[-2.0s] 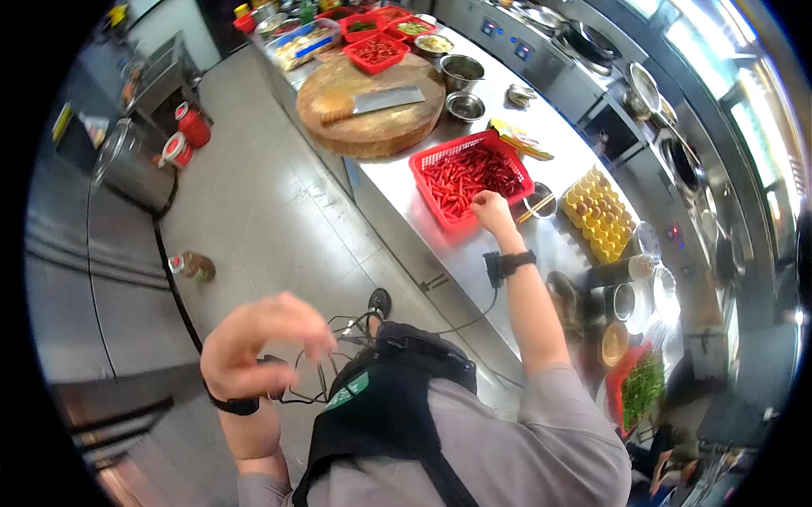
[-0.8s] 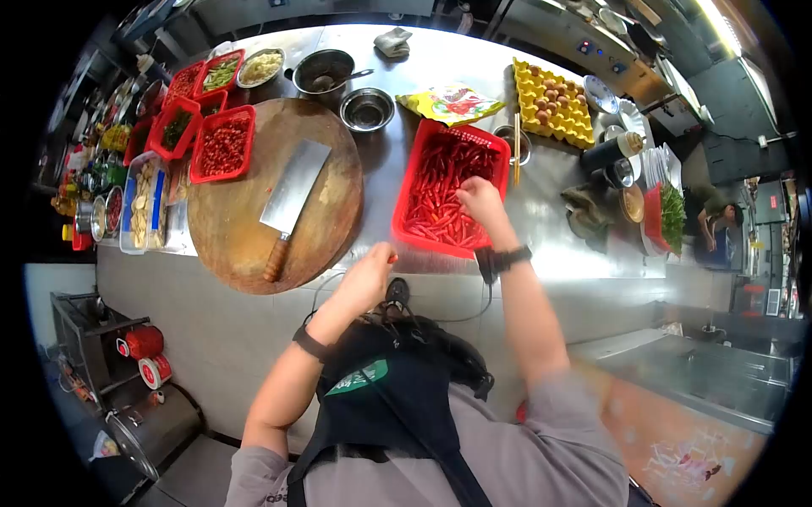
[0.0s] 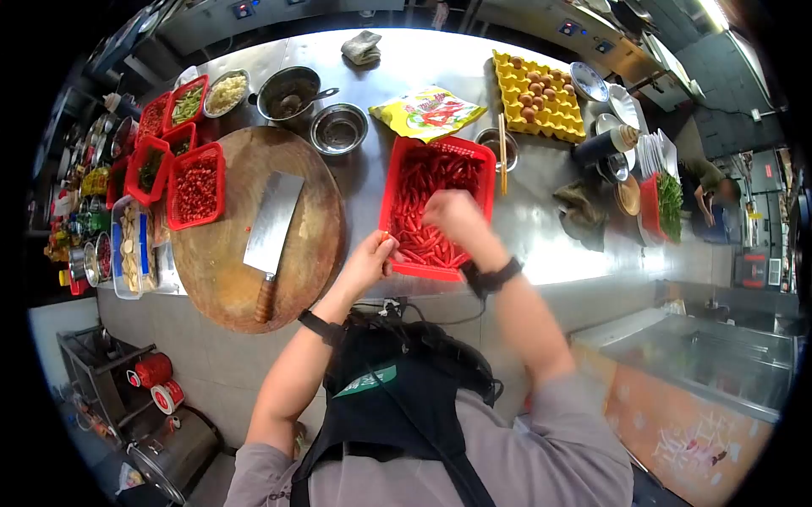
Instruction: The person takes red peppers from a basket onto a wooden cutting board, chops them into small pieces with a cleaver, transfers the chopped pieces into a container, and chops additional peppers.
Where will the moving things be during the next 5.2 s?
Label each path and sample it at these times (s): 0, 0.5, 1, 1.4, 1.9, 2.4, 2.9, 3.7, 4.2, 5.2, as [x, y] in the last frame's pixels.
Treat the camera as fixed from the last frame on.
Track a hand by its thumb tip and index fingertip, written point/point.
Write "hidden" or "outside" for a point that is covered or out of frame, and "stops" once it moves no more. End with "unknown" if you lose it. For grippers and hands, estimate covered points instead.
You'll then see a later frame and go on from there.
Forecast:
steel cleaver with wooden handle: [272, 236] [272, 236] [272, 236] [272, 236] [272, 236] [272, 236] [267, 233] [303, 253] [296, 259] [255, 292]
bunch of red chili peppers: [387, 238] [377, 237] [392, 231] [401, 259] [393, 235] [325, 252] [210, 273] [234, 290] stops
left hand: [392, 240]/[399, 247] [385, 243]/[390, 249] [397, 236]/[402, 236] [399, 257]/[413, 241] [397, 242]/[402, 241] [332, 260]/[338, 258] [213, 279]/[211, 271] [233, 266]/[227, 250] [241, 232]/[244, 227] [230, 290]/[228, 279]
right hand: [428, 217]/[429, 213] [463, 175]/[462, 175] [412, 227]/[412, 229] [411, 239]/[405, 240] [405, 244]/[393, 228] [407, 209]/[405, 201] [247, 288]/[265, 252] [288, 310]/[293, 283] [282, 312]/[286, 291] [245, 343]/[245, 321]

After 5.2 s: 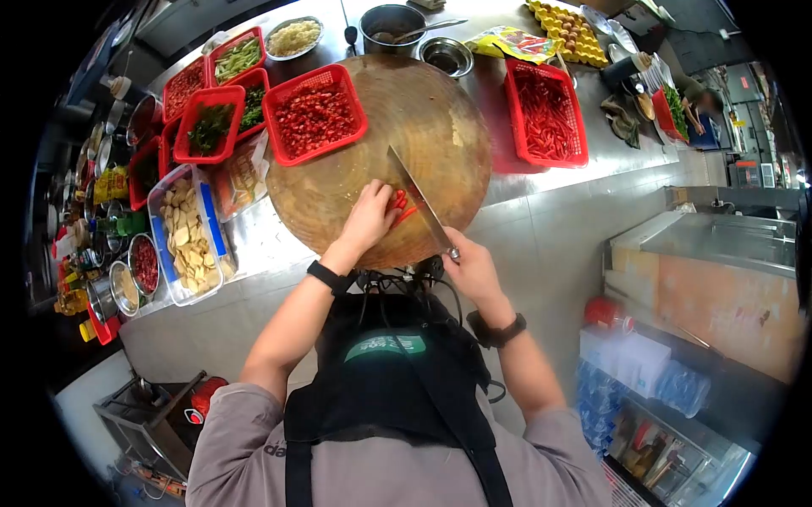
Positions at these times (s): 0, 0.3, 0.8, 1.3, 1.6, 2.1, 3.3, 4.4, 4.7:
steel cleaver with wooden handle: [425, 207] [422, 209] [425, 214] [425, 215] [425, 216] [421, 214] [415, 218] [411, 216] [404, 209]
left hand: [395, 212]/[391, 198] [398, 220]/[393, 201] [399, 224]/[395, 209] [389, 211]/[390, 205] [396, 214]/[396, 205] [401, 221]/[396, 210] [400, 220]/[408, 214] stops
right hand: [446, 256]/[445, 228] [446, 257]/[443, 230] [453, 262]/[448, 235] [451, 263]/[449, 236] [450, 263]/[448, 235] [444, 267]/[441, 239] [442, 267]/[441, 242] [442, 264]/[444, 253] [432, 251]/[435, 243]

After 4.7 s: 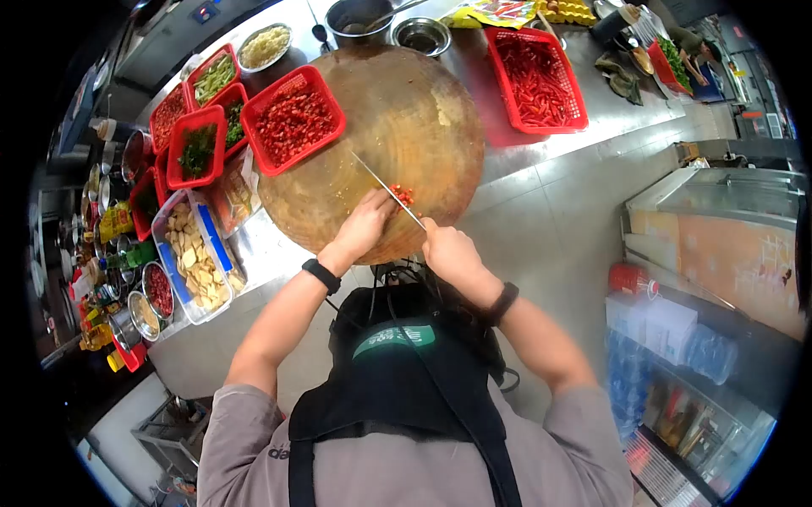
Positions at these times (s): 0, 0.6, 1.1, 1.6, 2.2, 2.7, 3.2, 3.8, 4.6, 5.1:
left hand: [393, 217]/[402, 202] [391, 215]/[399, 202] [391, 214]/[393, 207] [388, 219]/[392, 212] [388, 219]/[390, 213] [384, 224]/[380, 217] [390, 218]/[385, 217] [390, 219]/[388, 213] [388, 219]/[387, 215] [384, 224]/[380, 217]
right hand: [429, 240]/[431, 231] [428, 236]/[431, 230] [424, 239]/[428, 234] [428, 250]/[433, 245] [429, 249]/[434, 248] [420, 238]/[424, 237] [421, 239]/[427, 236] [418, 241]/[423, 241] [429, 258]/[434, 254] [421, 237]/[424, 238]

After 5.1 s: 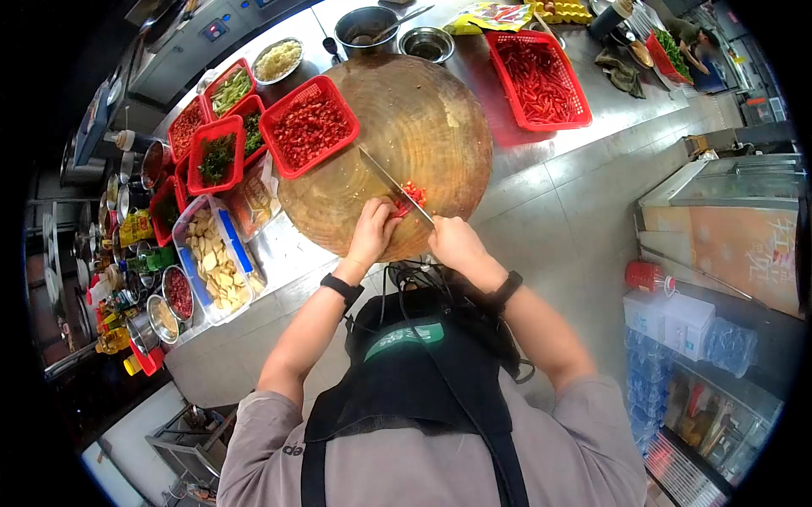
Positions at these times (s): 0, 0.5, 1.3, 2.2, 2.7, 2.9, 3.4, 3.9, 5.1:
steel cleaver with wooden handle: [402, 193] [402, 202] [409, 212] [406, 206] [405, 207] [404, 213] stops
right hand: [435, 231]/[438, 233] [438, 243]/[443, 242] [441, 254]/[446, 251] [436, 245]/[441, 246] [438, 250]/[443, 249] [439, 256]/[444, 255] [432, 254]/[437, 254] [439, 262]/[445, 260] [433, 262]/[440, 260]

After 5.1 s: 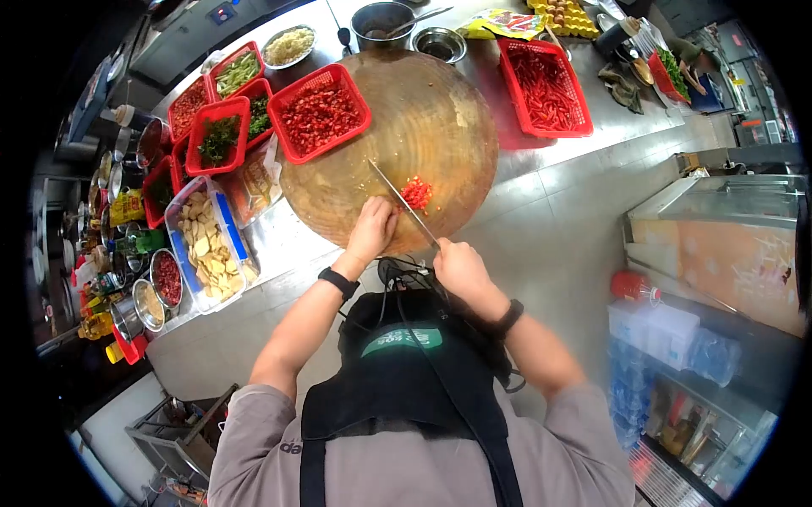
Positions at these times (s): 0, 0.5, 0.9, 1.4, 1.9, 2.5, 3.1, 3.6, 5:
steel cleaver with wooden handle: [409, 209] [406, 213] [406, 214] [445, 192] [449, 212] [371, 126] [476, 140] [449, 134] [445, 138]
small red basket of chopped peppers: [318, 113] [318, 113] [318, 113] [318, 113] [318, 113] [318, 113] [318, 113] [318, 113] [327, 139]
left hand: [394, 215]/[392, 214] [392, 216]/[390, 214] [382, 218]/[380, 217] [393, 211]/[393, 204] [424, 190]/[418, 168] [339, 92]/[334, 74] [365, 193]/[368, 184] [369, 189]/[372, 185] [325, 188]/[331, 180]
right hand: [438, 256]/[444, 255] [438, 255]/[442, 254] [441, 258]/[446, 258] [465, 237]/[468, 246] [454, 251]/[459, 258] [379, 168]/[386, 179] [488, 172]/[487, 150] [465, 190]/[465, 170] [434, 195]/[432, 189]

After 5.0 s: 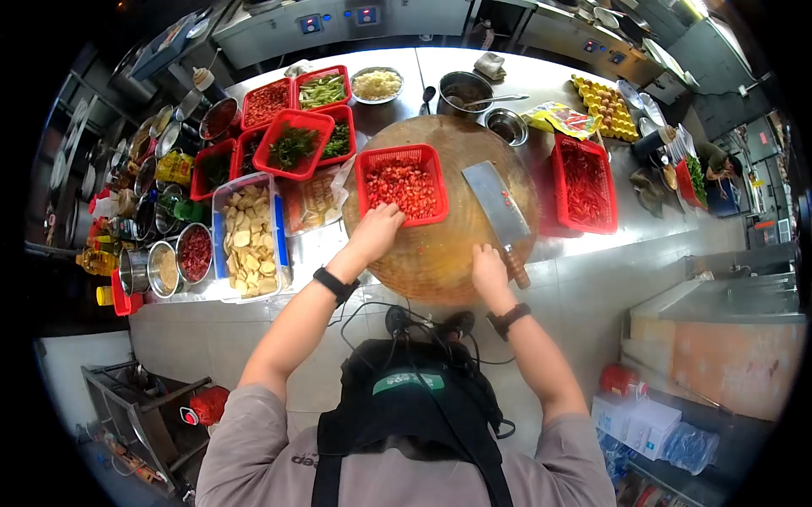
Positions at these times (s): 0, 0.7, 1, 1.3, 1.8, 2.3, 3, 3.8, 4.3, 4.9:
steel cleaver with wooden handle: [499, 214] [499, 214] [501, 213] [500, 215] [458, 215] [504, 218] [498, 195] stops
handful of red chili peppers: hidden hidden hidden hidden hidden hidden hidden hidden [578, 201] [459, 245]
left hand: [392, 228]/[399, 222] [401, 215]/[420, 193] [400, 221]/[417, 201] [413, 231]/[421, 212] [478, 247]/[491, 207] [404, 193]/[397, 171] [554, 275]/[556, 252] [590, 273]/[585, 260] [528, 278]/[521, 269] [428, 258]/[426, 251]
right hand: [479, 260]/[478, 255] [433, 225]/[419, 222] [506, 255]/[517, 236] [508, 262]/[517, 251] [499, 281]/[502, 268] [514, 273]/[523, 260] [595, 194]/[601, 184] [591, 180]/[593, 170] [577, 211]/[573, 201] [462, 248]/[460, 224]

